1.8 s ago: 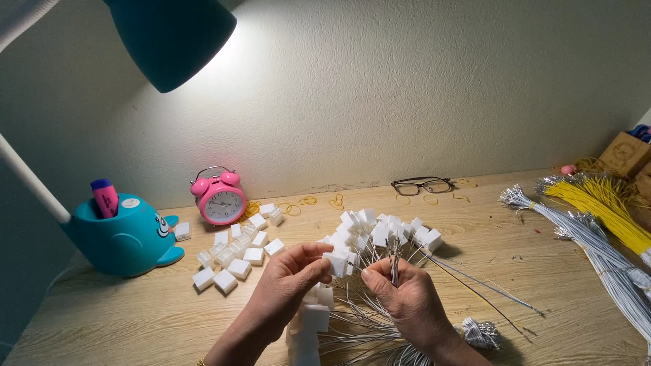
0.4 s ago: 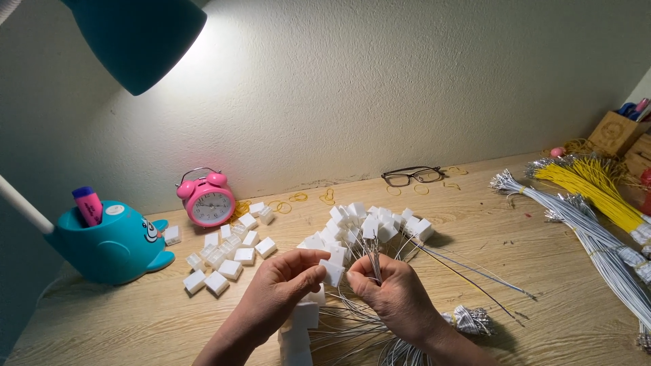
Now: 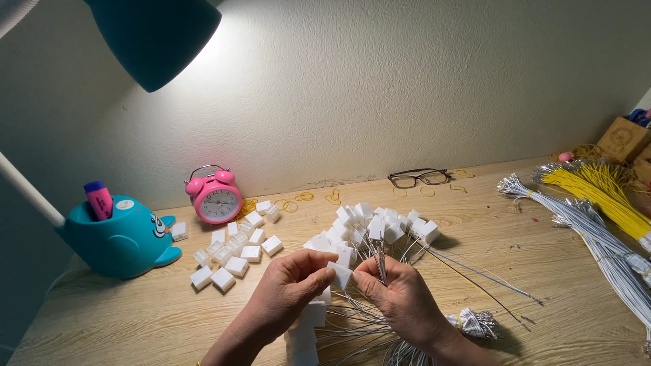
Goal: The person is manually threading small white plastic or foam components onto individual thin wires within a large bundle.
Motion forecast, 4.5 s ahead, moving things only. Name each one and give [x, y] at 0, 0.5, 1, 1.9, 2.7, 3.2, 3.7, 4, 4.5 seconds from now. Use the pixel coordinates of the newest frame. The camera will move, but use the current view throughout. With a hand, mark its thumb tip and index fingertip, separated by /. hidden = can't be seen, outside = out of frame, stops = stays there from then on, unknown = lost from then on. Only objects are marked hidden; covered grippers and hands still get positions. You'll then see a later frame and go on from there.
white plastic connector: [339, 276] [317, 283] hidden hidden hidden hidden hidden hidden hidden
white plastic connector: [272, 245] [272, 245] [272, 245] [272, 245] [272, 245] [278, 251] [308, 251] [310, 253] [312, 262]
left hand: [333, 272]/[341, 263] [307, 280]/[320, 277] [335, 264]/[338, 246] [333, 267]/[333, 272] [271, 261]/[267, 257] [275, 257]/[274, 244] [309, 269]/[307, 248] [304, 267]/[311, 245] [302, 265]/[310, 249]
right hand: [353, 276]/[358, 289] [358, 269]/[350, 280] [349, 283]/[340, 293] [363, 275]/[360, 276] [363, 268]/[362, 274] [363, 270]/[363, 277] [363, 268]/[364, 278] [362, 267]/[364, 276] [361, 270]/[363, 282]

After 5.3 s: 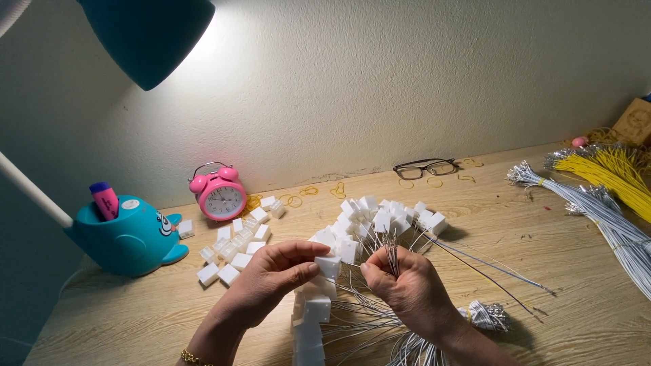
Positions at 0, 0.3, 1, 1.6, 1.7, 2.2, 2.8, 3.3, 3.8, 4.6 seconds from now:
white plastic connector: [255, 248] [255, 248] [255, 248] [255, 248] [255, 248] [255, 248] [255, 248] [255, 248] [254, 245] [284, 231]
left hand: [318, 268]/[328, 253] [320, 268]/[330, 253] [331, 271]/[340, 259] [332, 264]/[335, 250] [342, 265]/[345, 251] [346, 263]/[346, 258] [335, 257]/[333, 262] [342, 267]/[343, 265] [259, 237]/[262, 223] [287, 241]/[288, 229]
right hand: [364, 270]/[373, 283] [365, 269]/[370, 281] [361, 271]/[368, 286] [361, 271]/[349, 281] [357, 280]/[346, 290] [354, 282]/[343, 292] [359, 266]/[358, 276] [357, 272]/[362, 281] [368, 261]/[370, 269] [367, 260]/[368, 267]

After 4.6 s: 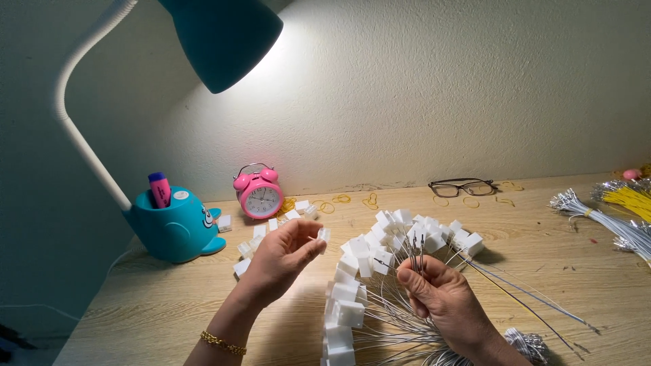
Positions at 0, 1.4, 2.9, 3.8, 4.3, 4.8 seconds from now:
white plastic connector: [323, 235] [361, 270] [367, 278] [375, 284] [376, 283] hidden
left hand: [323, 245]/[324, 233] [360, 271]/[370, 251] [361, 275]/[375, 270] [368, 282]/[384, 275] [375, 284]/[384, 274] [381, 272]/[384, 252]
right hand: [401, 273]/[401, 280] [403, 279]/[411, 291] [398, 282]/[409, 295] [393, 281]/[400, 294] [397, 274]/[397, 287] [388, 292]/[376, 298]

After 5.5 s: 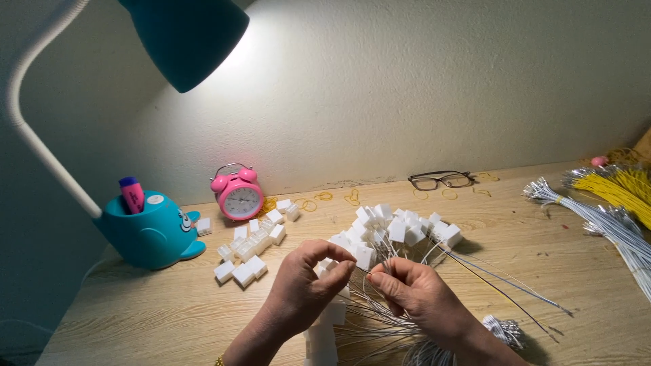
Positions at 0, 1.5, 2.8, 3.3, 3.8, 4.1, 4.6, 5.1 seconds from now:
wire bundle with white connectors: [384, 287] [396, 294] [387, 299] [390, 302] [398, 303] [393, 300] stops
white plastic connector: [277, 234] [304, 251] [317, 274] [317, 269] [343, 252] [349, 263] [346, 271] [353, 278]
left hand: [351, 266]/[350, 265] [299, 259]/[303, 230] [321, 289]/[311, 259] [324, 284]/[317, 242] [338, 246]/[338, 237] [343, 253]/[346, 255] [339, 260]/[343, 272] [343, 266]/[345, 274]
right hand: [373, 278]/[378, 289] [396, 274]/[395, 281] [402, 289]/[398, 293] [401, 282]/[399, 289] [396, 280]/[398, 291] [390, 282]/[395, 294] [389, 291]/[397, 303] [387, 300]/[393, 306]

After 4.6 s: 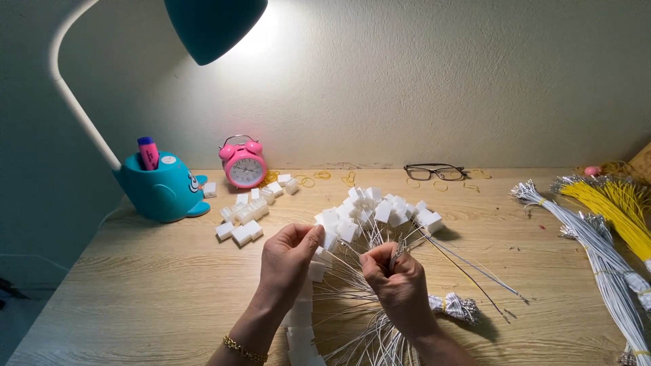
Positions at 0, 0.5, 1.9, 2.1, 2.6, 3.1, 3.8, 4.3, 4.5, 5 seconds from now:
white plastic connector: [328, 239] [333, 247] [339, 253] [339, 253] [339, 253] hidden hidden hidden hidden hidden
left hand: [322, 229]/[325, 240] [325, 234]/[327, 241] [333, 238]/[332, 250] [334, 239]/[333, 252] [335, 240]/[334, 252] [330, 237]/[330, 227] [337, 241]/[336, 242] [342, 245]/[340, 250] [340, 245]/[336, 256] [247, 236]/[260, 224]
right hand: [363, 260]/[368, 271] [360, 268]/[364, 273] [358, 265]/[361, 274] [358, 266]/[362, 274] [360, 273]/[359, 275] [358, 262]/[350, 259] [362, 259]/[361, 263] [368, 258]/[362, 253] [361, 263]/[361, 263] [367, 256]/[365, 258]

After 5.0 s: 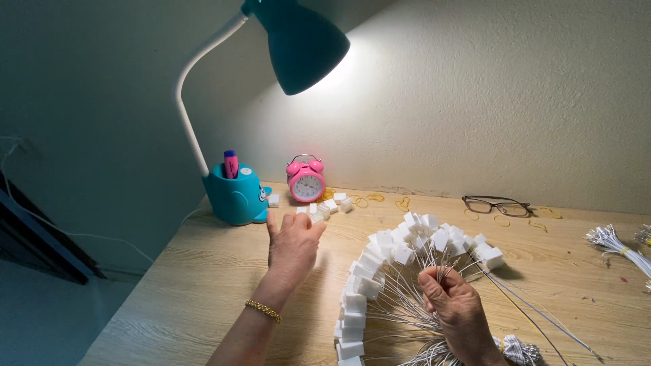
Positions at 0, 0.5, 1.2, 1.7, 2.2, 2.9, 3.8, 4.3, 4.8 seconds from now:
white plastic connector: [307, 238] [305, 235] [368, 248] [386, 252] [384, 242] [392, 254] [396, 256] [398, 257] [403, 260]
left hand: [307, 246]/[319, 236] [307, 251]/[312, 254] [368, 237]/[371, 234] [383, 264]/[391, 238] [378, 245]/[384, 228] [388, 246]/[386, 251] [391, 248]/[388, 256] [394, 249]/[388, 256] [398, 255]/[401, 258]
right hand: [422, 280]/[418, 282] [421, 279]/[418, 281] [425, 274]/[421, 274] [432, 272]/[430, 274] [423, 280]/[423, 280] [423, 282]/[425, 288] [422, 282]/[425, 291] [421, 280]/[416, 279] [423, 283]/[424, 288]

